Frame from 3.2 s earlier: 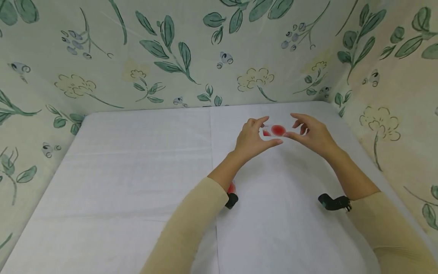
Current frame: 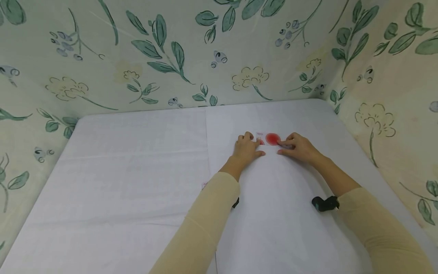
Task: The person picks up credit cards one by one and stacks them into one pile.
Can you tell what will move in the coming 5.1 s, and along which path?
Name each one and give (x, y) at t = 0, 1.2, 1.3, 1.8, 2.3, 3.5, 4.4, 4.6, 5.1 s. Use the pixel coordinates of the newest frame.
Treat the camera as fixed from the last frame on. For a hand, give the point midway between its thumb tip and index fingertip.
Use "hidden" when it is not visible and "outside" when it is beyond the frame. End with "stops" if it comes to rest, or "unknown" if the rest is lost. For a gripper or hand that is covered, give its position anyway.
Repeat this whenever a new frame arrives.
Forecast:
white credit card with red circles: (269, 139) (268, 141) (268, 141) (270, 144) (270, 144) (271, 144) (265, 140) (263, 138) (256, 138)
left hand: (267, 146) (265, 140) (265, 140) (265, 143) (265, 143) (266, 143) (260, 138) (258, 137) (251, 137)
right hand: (283, 148) (282, 143) (282, 144) (283, 145) (282, 146) (284, 147) (278, 143) (277, 142) (270, 141)

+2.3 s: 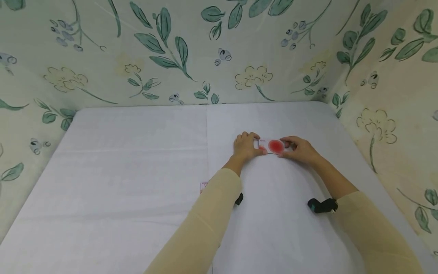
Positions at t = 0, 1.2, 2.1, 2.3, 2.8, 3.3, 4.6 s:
white credit card with red circles: (272, 146) (272, 145) (267, 141) (265, 140) (258, 139) (255, 138) (243, 136)
left hand: (266, 145) (268, 144) (261, 139) (259, 138) (253, 138) (248, 137) (236, 135)
right hand: (283, 148) (285, 149) (279, 145) (278, 143) (271, 143) (268, 141) (258, 139)

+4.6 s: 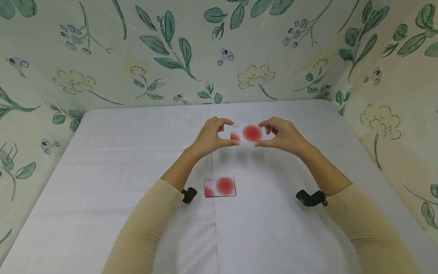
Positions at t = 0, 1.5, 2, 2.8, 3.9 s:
white credit card with red circles: (246, 134) (230, 143) (226, 150) (221, 167) (221, 179)
left hand: (239, 133) (222, 144) (216, 152) (212, 169) (212, 182)
right hand: (261, 137) (246, 147) (241, 154) (237, 170) (236, 183)

